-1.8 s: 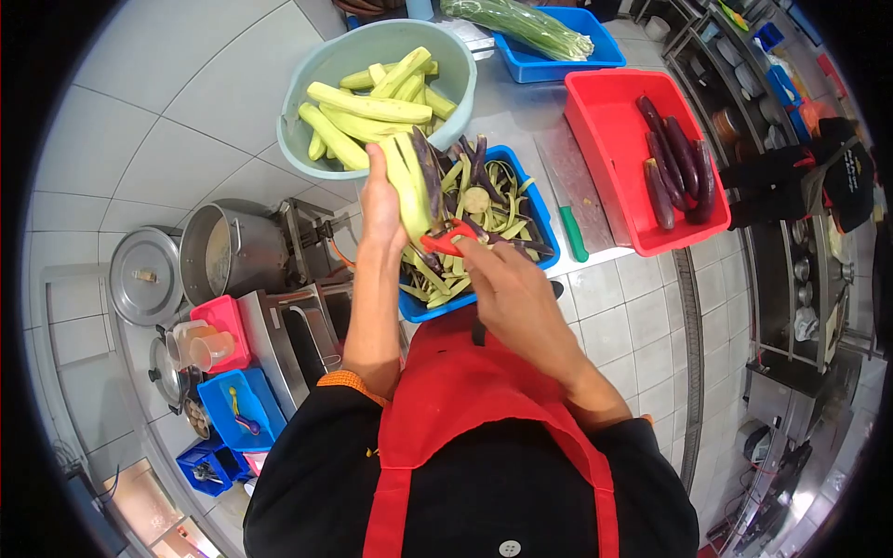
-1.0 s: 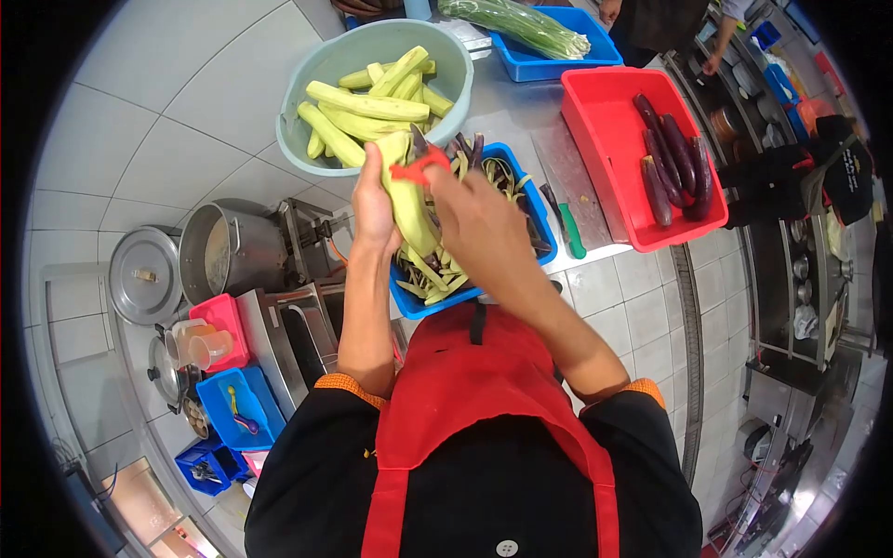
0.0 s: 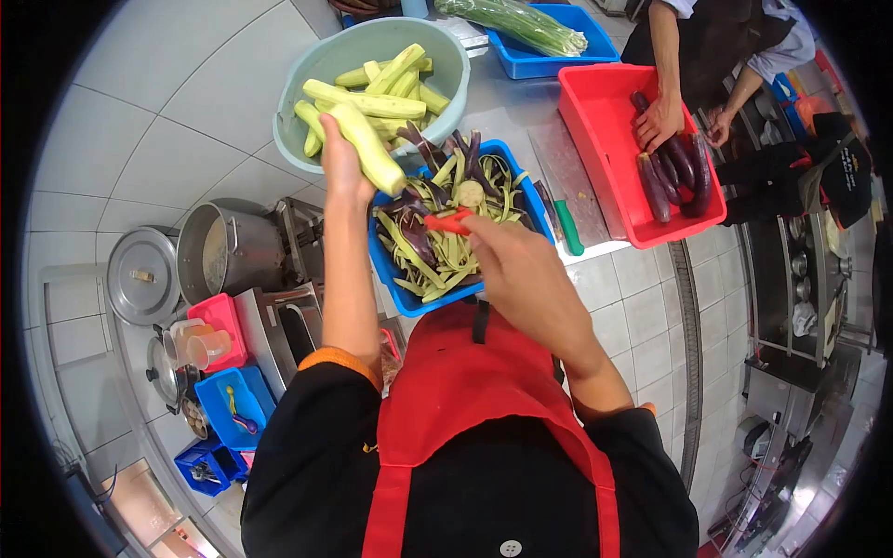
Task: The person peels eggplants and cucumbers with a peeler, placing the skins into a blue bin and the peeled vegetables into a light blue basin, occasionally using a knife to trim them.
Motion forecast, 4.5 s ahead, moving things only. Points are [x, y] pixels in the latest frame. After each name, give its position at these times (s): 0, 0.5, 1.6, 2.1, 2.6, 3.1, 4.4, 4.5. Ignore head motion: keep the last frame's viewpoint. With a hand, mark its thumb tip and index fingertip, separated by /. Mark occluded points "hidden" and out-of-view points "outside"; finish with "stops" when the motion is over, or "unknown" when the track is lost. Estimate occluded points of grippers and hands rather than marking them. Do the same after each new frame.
red peeler: [451, 223] [558, 212] [664, 241] [488, 172] [425, 169] [432, 206] [453, 159] [432, 152]
eggplant: [368, 148] [385, 70] [374, 85] stops
eggplant: hidden hidden [680, 188] [442, 222] [417, 221] [384, 187] [415, 230] [418, 232]
left hand: [322, 111]/[368, 107] [386, 53]/[385, 58] [659, 192]/[658, 160] [413, 195]/[449, 193] [382, 197]/[413, 188] [349, 164]/[388, 153] [387, 191]/[431, 185] [388, 191]/[430, 186]
right hand: [476, 233]/[472, 219] [555, 224]/[550, 240] [692, 201]/[674, 215] [499, 186]/[505, 169] [444, 195]/[441, 175] [453, 232]/[447, 212] [472, 178]/[466, 161] [452, 180]/[447, 157]

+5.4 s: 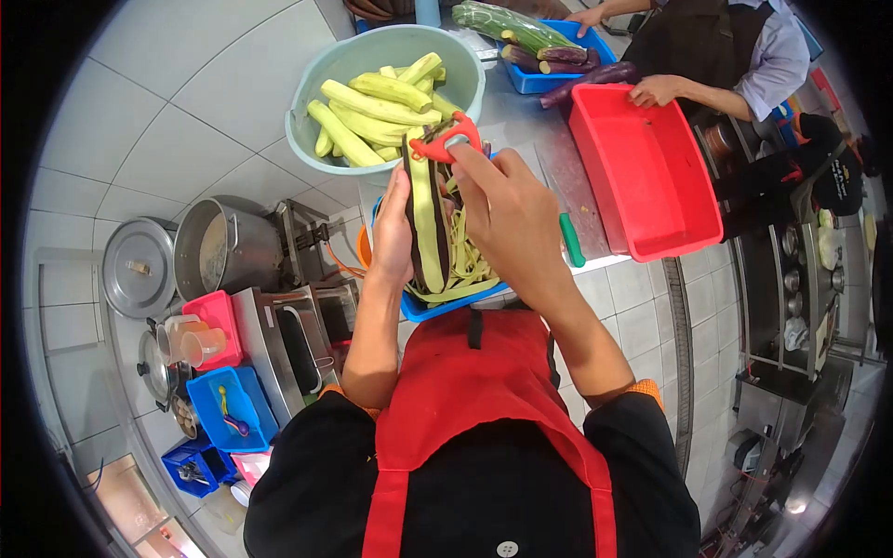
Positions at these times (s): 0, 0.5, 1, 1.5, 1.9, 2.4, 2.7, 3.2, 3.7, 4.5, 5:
red peeler: [449, 141] [429, 237] [427, 199] [478, 216] [438, 136] [429, 274] [451, 154] [426, 184] [469, 222] [488, 214] [496, 244]
eggplant: [427, 212] [376, 178] [404, 185] [391, 195] [420, 211] [360, 185] [420, 203] [411, 207] [394, 183] [443, 228] [438, 260]
left hand: [397, 166]/[427, 157] [338, 161]/[377, 155] [362, 145]/[391, 133] [359, 146]/[396, 150] [392, 149]/[438, 161] [318, 154]/[353, 140] [381, 140]/[427, 143] [368, 144]/[412, 143] [337, 123]/[387, 127] [450, 185]/[451, 165] [452, 261]/[438, 235]
right hand: [463, 171]/[458, 150] [445, 256]/[444, 242] [445, 223]/[443, 209] [493, 232]/[486, 230] [456, 160]/[453, 139] [452, 272]/[447, 259] [466, 184]/[464, 162] [443, 209]/[440, 190] [485, 241]/[484, 223] [502, 221]/[503, 206] [565, 233]/[572, 207]

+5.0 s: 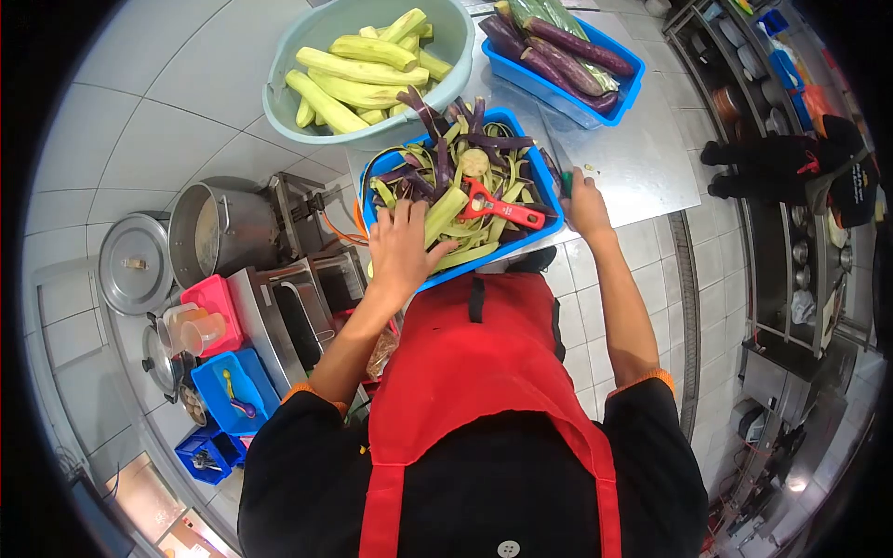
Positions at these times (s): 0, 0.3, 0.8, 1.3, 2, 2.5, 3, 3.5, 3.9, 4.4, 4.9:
red peeler: [494, 206] [494, 206] [494, 206] [494, 206] [494, 206] [494, 206] [494, 206] [494, 206] [494, 206] [484, 203] [469, 142]
green-handled knife: [565, 173] [573, 209] [482, 309] [445, 286] [436, 299] [420, 279] [399, 241] [462, 168] [590, 191] [571, 170] [571, 170]
eggplant: [430, 227] [423, 243] [388, 288] [386, 287] [374, 288] [375, 282] [379, 289] [349, 265] [385, 242] [415, 208] [433, 193]
small eggplant end piece: hidden hidden hidden hidden hidden [395, 247] [403, 256] [434, 216] [468, 174] stops
left hand: [446, 227]/[428, 200] [425, 254]/[409, 230] [394, 299]/[378, 283] [393, 297]/[377, 279] [385, 284]/[373, 277] [384, 282]/[373, 267] [384, 282]/[386, 270] [325, 229]/[362, 230] [358, 209]/[396, 205] [386, 172]/[428, 176] [398, 151]/[445, 159]
right hand: [569, 193]/[576, 165] [569, 226]/[575, 211] [491, 321]/[507, 319] [455, 299]/[473, 298] [448, 311]/[468, 306] [429, 292]/[447, 286] [411, 268]/[414, 236] [448, 194]/[466, 186] [585, 196]/[596, 193] [504, 212]/[494, 184] [500, 171]/[486, 137]

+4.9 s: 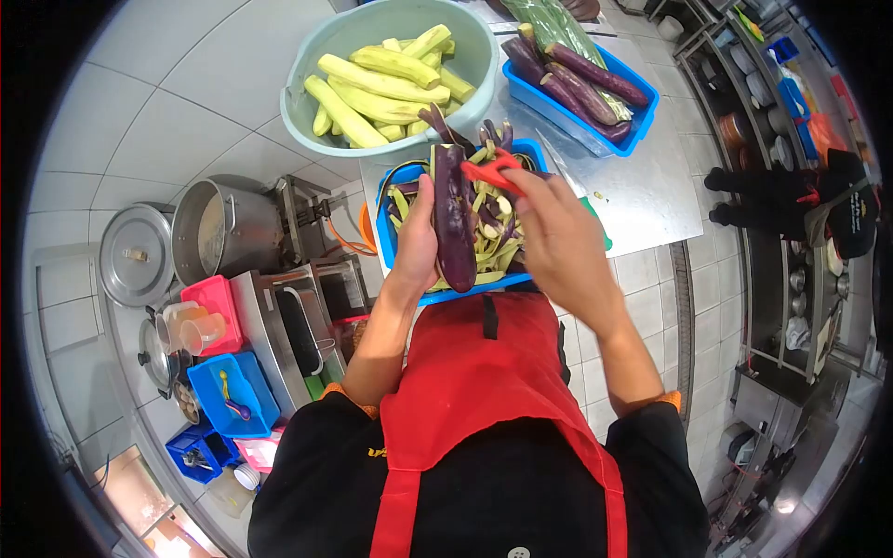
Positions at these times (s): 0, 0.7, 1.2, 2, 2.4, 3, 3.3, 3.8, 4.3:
red peeler: [494, 172] [464, 272] [461, 133] [480, 186] [451, 147] [477, 196] [458, 129] [466, 262] [485, 252]
eggplant: [452, 218] [384, 185] [448, 207] [430, 186] [435, 201] [413, 178] [436, 203] [385, 171] [376, 169]
left hand: [421, 173]/[466, 185] [345, 163]/[385, 140] [413, 166]/[442, 137] [402, 164]/[427, 143] [413, 165]/[420, 134] [373, 144]/[422, 138] [402, 156]/[452, 159] [350, 142]/[390, 125] [345, 153]/[376, 138]
right hand: [523, 204]/[512, 170] [487, 296]/[478, 266] [484, 179]/[477, 140] [501, 220]/[493, 191] [472, 185]/[462, 154] [501, 227]/[494, 196] [476, 172]/[473, 137] [486, 292]/[477, 262] [511, 289]/[502, 263]

